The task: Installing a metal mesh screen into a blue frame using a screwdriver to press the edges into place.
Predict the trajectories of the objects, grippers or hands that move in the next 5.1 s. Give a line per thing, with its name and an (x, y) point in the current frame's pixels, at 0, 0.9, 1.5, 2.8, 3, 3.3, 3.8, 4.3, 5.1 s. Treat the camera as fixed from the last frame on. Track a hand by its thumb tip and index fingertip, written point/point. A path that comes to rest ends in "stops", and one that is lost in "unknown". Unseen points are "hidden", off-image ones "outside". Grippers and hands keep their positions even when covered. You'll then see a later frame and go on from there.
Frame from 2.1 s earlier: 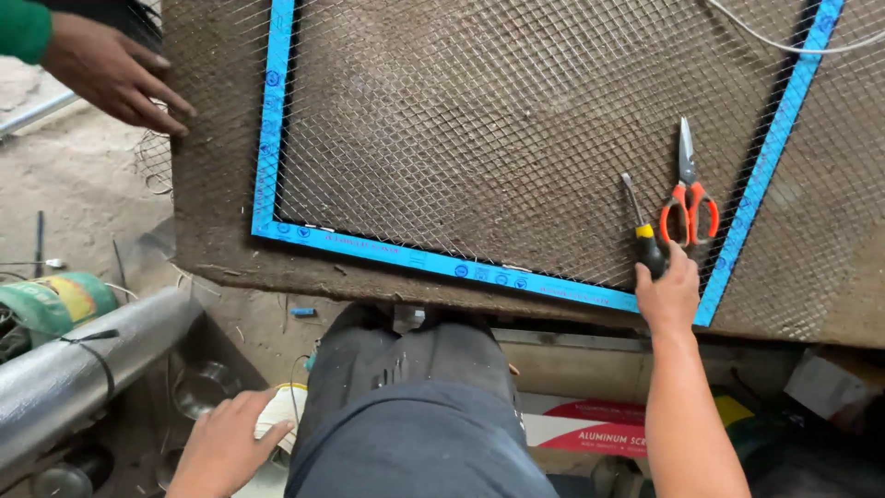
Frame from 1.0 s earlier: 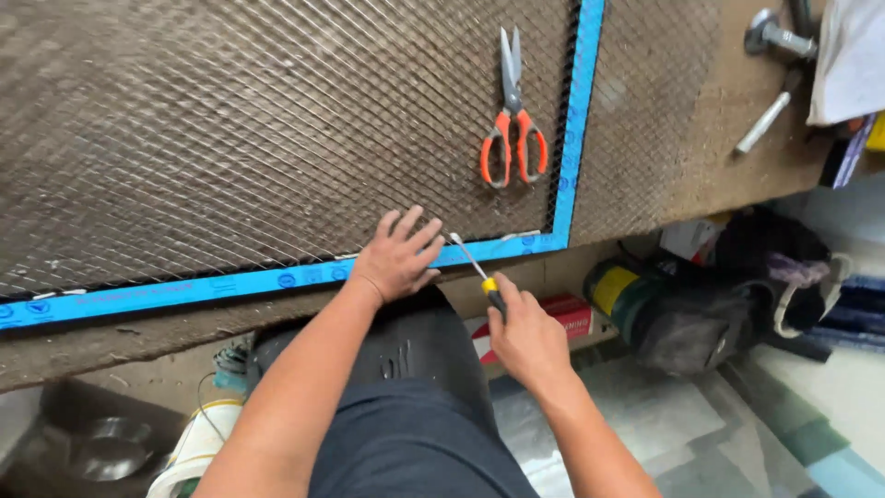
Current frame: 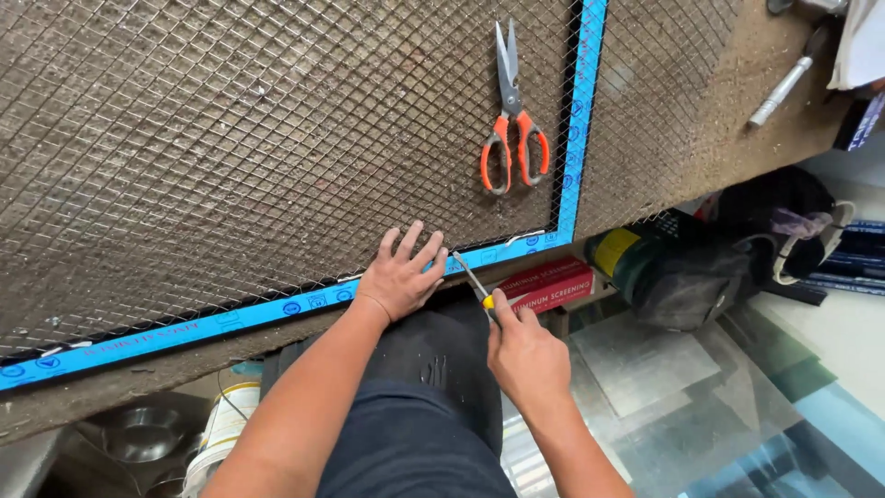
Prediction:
screwdriver with yellow and black handle: (488, 300) (484, 301) (482, 289) (473, 299) (469, 306) (462, 292) (478, 299) (468, 303) (451, 292)
left hand: (442, 277)/(446, 254) (443, 276)/(445, 250) (445, 279)/(435, 254) (415, 285)/(414, 258) (415, 285)/(414, 258) (417, 283)/(415, 256) (420, 283)/(431, 257) stops
right hand: (495, 326)/(498, 294) (485, 319)/(499, 300) (487, 319)/(496, 290) (472, 324)/(488, 310) (471, 328)/(485, 308) (468, 313)/(481, 295) (478, 322)/(496, 303) (468, 326)/(484, 314) (456, 308)/(471, 299)

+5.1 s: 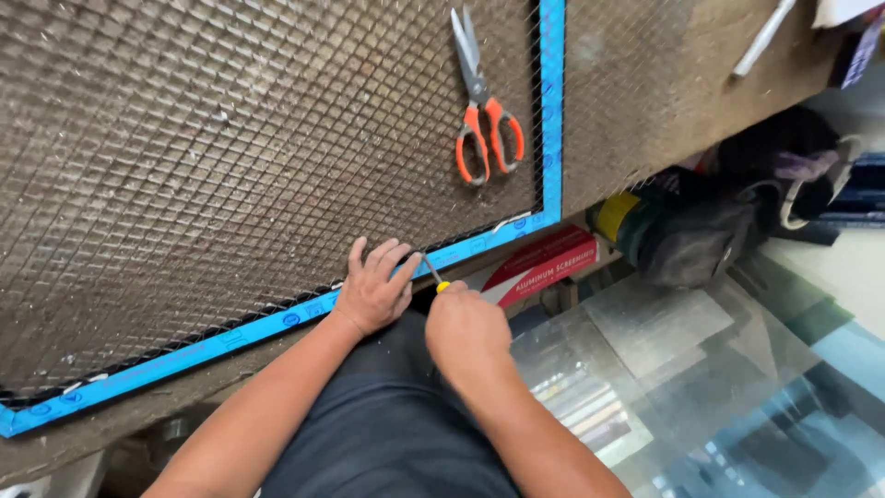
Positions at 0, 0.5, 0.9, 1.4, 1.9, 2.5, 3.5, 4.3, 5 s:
screwdriver with yellow and black handle: (444, 286) (454, 299) (449, 302) (451, 302) (442, 283) (443, 299) (437, 303) (424, 292) (435, 310)
left hand: (408, 280)/(417, 255) (395, 287)/(401, 265) (396, 287)/(402, 265) (398, 287)/(402, 265) (398, 287)/(403, 265) (399, 286)/(403, 264) (401, 286)/(396, 262) (401, 285)/(397, 262) (402, 286)/(387, 262)
right hand: (449, 302)/(464, 291) (459, 327)/(472, 296) (455, 327)/(466, 295) (456, 329)/(468, 298) (446, 301)/(462, 299) (447, 317)/(463, 317) (442, 328)/(456, 302) (430, 309)/(446, 308) (434, 332)/(457, 329)

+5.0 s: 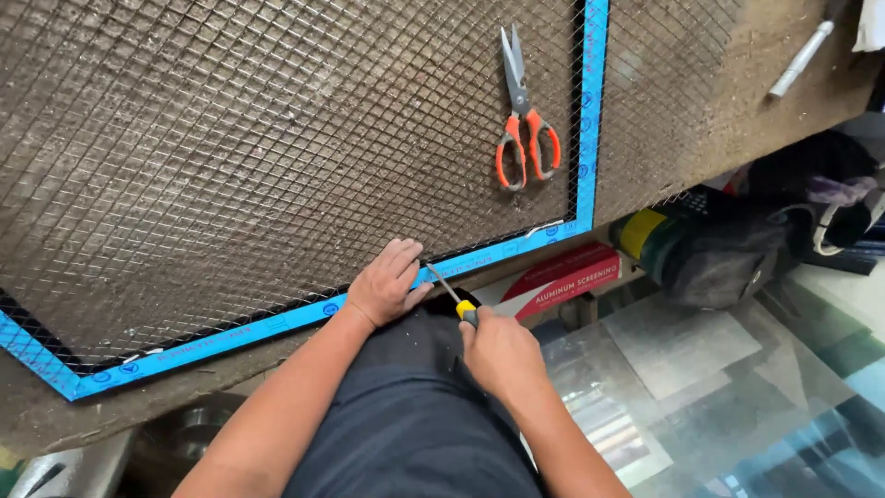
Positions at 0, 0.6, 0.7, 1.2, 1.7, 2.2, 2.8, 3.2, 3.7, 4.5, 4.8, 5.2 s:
screwdriver with yellow and black handle: (465, 307) (467, 307) (465, 309) (452, 297) (453, 306) (447, 301) (446, 311) (473, 358) (510, 422) (363, 350) (360, 346) (349, 332)
left hand: (433, 284)/(419, 260) (428, 283)/(421, 272) (429, 285)/(421, 271) (421, 286)/(415, 266) (405, 297)/(398, 268) (407, 296)/(399, 268) (408, 296)/(399, 268) (412, 302)/(403, 272) (303, 361)/(273, 343) (345, 312)/(327, 278) (347, 311)/(332, 282) (348, 312)/(330, 284)
right hand: (464, 327)/(485, 327) (467, 328)/(487, 323) (466, 329)/(485, 324) (456, 309)/(476, 311) (460, 332)/(476, 308) (448, 318)/(470, 321) (446, 329)/(466, 336) (464, 309)/(470, 308) (504, 455)/(514, 416) (359, 377)/(379, 339) (356, 371)/(377, 338) (349, 369)/(365, 332)

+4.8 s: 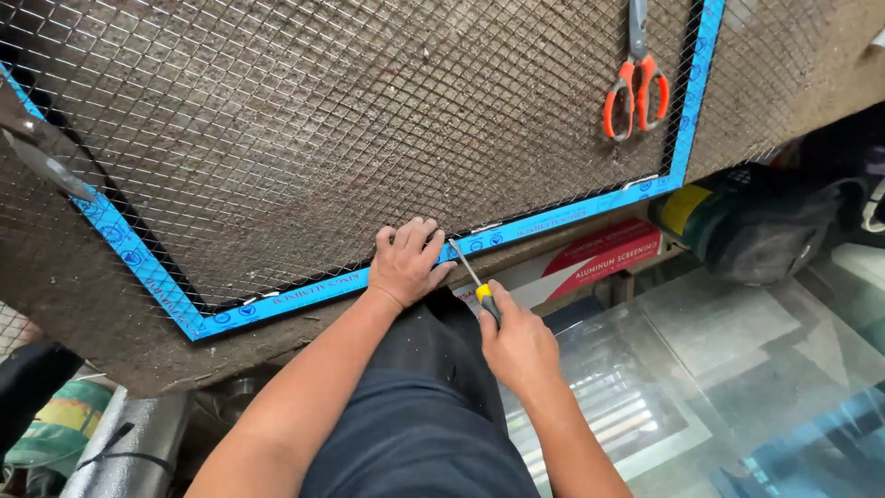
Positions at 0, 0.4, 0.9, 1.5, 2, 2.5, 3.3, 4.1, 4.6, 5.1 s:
screwdriver with yellow and black handle: (483, 290) (470, 278) (471, 260) (492, 282) (493, 272) (499, 266) (473, 277) (447, 238) (457, 257) (467, 276)
left hand: (450, 264)/(441, 233) (454, 263)/(441, 235) (459, 264)/(441, 235) (456, 264)/(442, 235) (457, 262)/(442, 234) (457, 266)/(441, 237) (457, 263)/(440, 234) (449, 235)/(418, 211) outside (292, 212)/(276, 163)
right hand: (483, 313)/(495, 284) (475, 311)/(483, 278) (484, 280)/(485, 283) (500, 305)/(504, 275) (502, 294)/(507, 268) (503, 289)/(515, 265) (481, 298)/(494, 281) (461, 263)/(467, 261) unknown

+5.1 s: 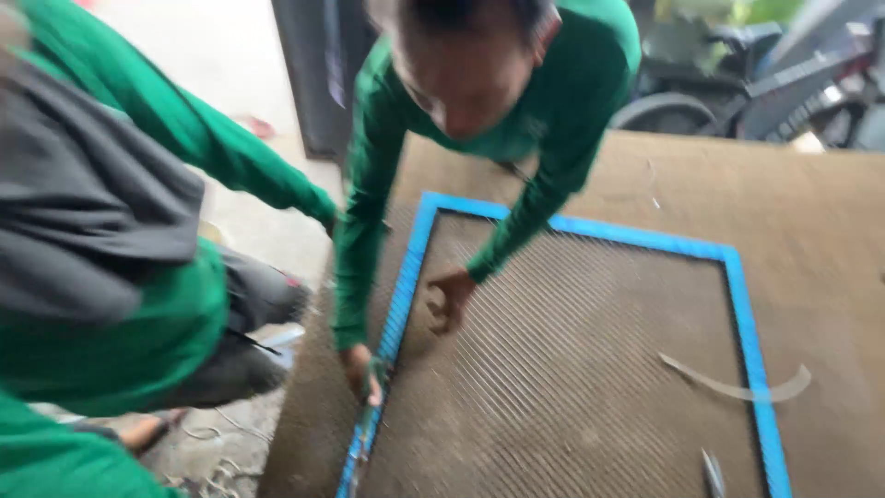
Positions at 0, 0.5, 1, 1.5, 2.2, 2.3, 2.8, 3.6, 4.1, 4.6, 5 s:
left hand: (426, 490)/(438, 449) outside outside outside outside outside outside outside outside outside outside
right hand: (573, 482)/(584, 488) outside outside outside outside outside outside outside outside stops

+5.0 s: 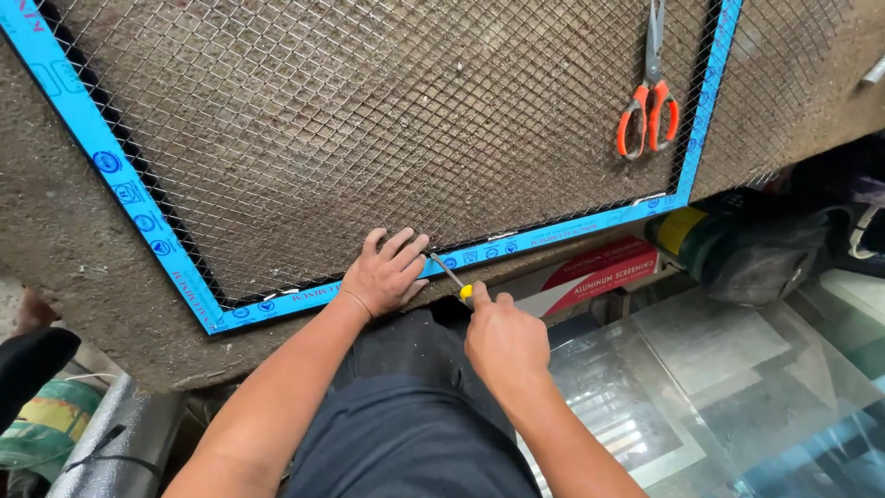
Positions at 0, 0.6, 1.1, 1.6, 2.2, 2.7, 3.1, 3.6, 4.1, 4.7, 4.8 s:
screwdriver with yellow and black handle: (466, 292) (461, 305) (453, 292) (448, 302) (459, 281) (533, 302) (529, 286) (466, 298) (485, 268) (463, 291) (459, 288)
left hand: (428, 279)/(422, 259) (431, 280)/(415, 262) (432, 279)/(414, 262) (379, 294)/(377, 265) (380, 295)/(377, 268) (405, 290)/(407, 269) (427, 277)/(436, 248) (412, 284)/(408, 257) (412, 279)/(418, 249) stops
right hand: (480, 320)/(483, 291) (465, 327)/(480, 305) (458, 311)/(473, 298) (454, 329)/(473, 316) (471, 303)/(482, 307) (543, 326)/(552, 316) (533, 313)/(542, 278) (473, 319)/(475, 283) (489, 302)/(496, 271) (475, 315)/(475, 282) (471, 311)/(471, 279)

